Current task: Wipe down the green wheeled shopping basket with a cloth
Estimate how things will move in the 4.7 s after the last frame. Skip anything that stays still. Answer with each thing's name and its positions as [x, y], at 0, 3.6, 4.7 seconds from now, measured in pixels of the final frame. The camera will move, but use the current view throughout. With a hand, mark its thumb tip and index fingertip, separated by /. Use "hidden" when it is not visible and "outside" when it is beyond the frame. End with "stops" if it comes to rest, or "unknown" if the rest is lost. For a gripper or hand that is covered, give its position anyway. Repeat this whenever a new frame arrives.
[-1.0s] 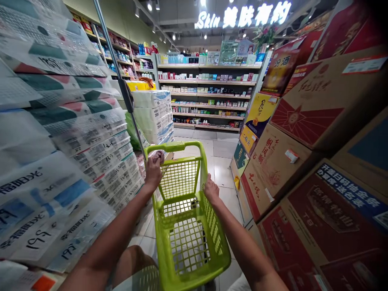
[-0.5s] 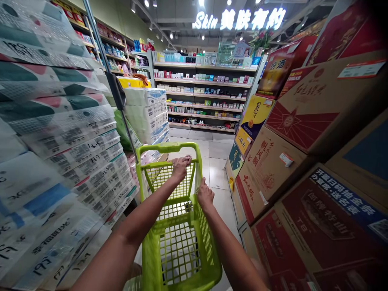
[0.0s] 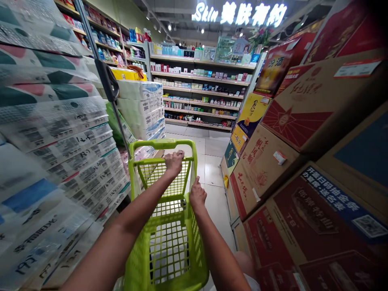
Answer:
pinkish cleaning cloth: [178, 155] hidden [187, 168]

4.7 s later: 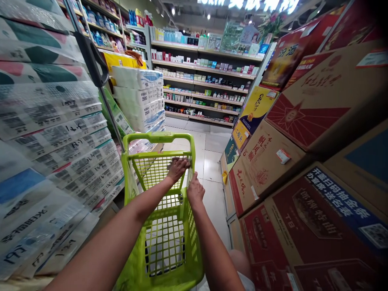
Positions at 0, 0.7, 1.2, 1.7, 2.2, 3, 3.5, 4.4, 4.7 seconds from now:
green wheeled shopping basket: [162, 212] [162, 213] [161, 214] [171, 216] [172, 213] [176, 226] [189, 202] [190, 190] [189, 191]
pinkish cleaning cloth: [184, 163] [163, 158] [182, 151] [162, 170] [134, 198] [141, 187] [156, 195] [143, 201] [133, 196]
left hand: [181, 169]/[189, 165] [158, 160]/[166, 159] [178, 155]/[186, 152] unknown
right hand: [194, 187]/[195, 173] [194, 187]/[195, 172] [194, 187]/[195, 172] [201, 188]/[202, 175] [201, 188]/[205, 176] [151, 275]/[147, 238] [199, 244]/[192, 225] [206, 216]/[210, 219] [207, 218]/[211, 219]

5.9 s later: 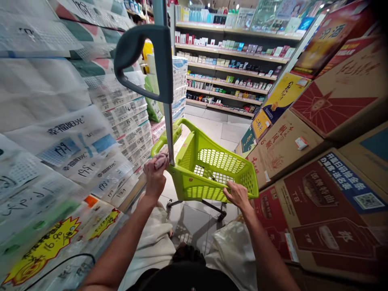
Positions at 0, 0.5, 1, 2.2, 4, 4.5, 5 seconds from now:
green wheeled shopping basket: [206, 168] [208, 170] [211, 169] [213, 172] [219, 170] stops
pinkish cleaning cloth: [159, 162] [164, 152] [165, 152] [163, 175] hidden [184, 180] [184, 179]
left hand: [160, 169]/[166, 161] [158, 165]/[167, 160] [160, 158]/[169, 155] [171, 180]/[167, 169] unknown
right hand: [224, 188]/[226, 189] [200, 180]/[200, 176] [202, 180]/[202, 178] [208, 186]/[207, 184] [201, 183]/[195, 169] stops

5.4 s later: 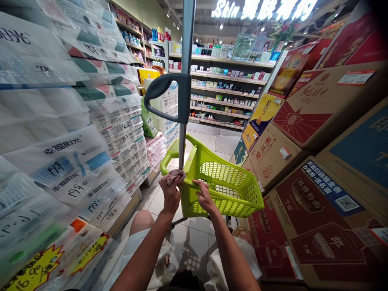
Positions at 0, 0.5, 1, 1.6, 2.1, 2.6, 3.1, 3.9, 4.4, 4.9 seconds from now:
green wheeled shopping basket: [213, 183] [213, 183] [213, 176] [212, 170] [208, 170] [211, 172] [210, 172] [210, 174] [212, 174] [211, 170]
pinkish cleaning cloth: [175, 176] [154, 165] [175, 177] [190, 176] [194, 170] [186, 164] [189, 163] [186, 187] [186, 185] [186, 183]
left hand: [173, 182]/[178, 174] [154, 176]/[159, 163] [167, 187]/[182, 180] [182, 184]/[195, 177] [187, 178]/[200, 173] [183, 172]/[193, 168] [186, 173]/[195, 168] [190, 190]/[190, 181] unknown
right hand: [199, 195]/[191, 182] [200, 195]/[193, 186] [213, 194]/[209, 187] [205, 196]/[206, 191] [214, 198]/[216, 197] [222, 198]/[218, 196] [225, 198]/[223, 198] stops

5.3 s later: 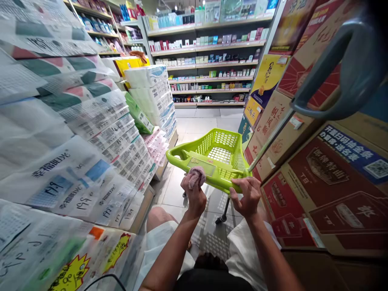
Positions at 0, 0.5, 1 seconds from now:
pinkish cleaning cloth: [196, 176] [190, 167] [189, 168]
left hand: [195, 183]/[196, 173] [183, 180]/[192, 166] [186, 182]/[193, 168]
right hand: [232, 189]/[232, 184] [247, 178]/[247, 180] [224, 175]/[225, 170]

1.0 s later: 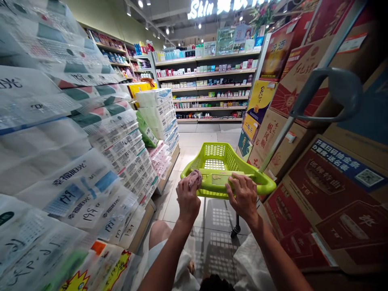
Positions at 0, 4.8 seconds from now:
pinkish cleaning cloth: [194, 179] [202, 169]
left hand: [191, 192]/[198, 178] [203, 168]/[206, 170]
right hand: [227, 185]/[228, 180] [237, 177]/[232, 175]

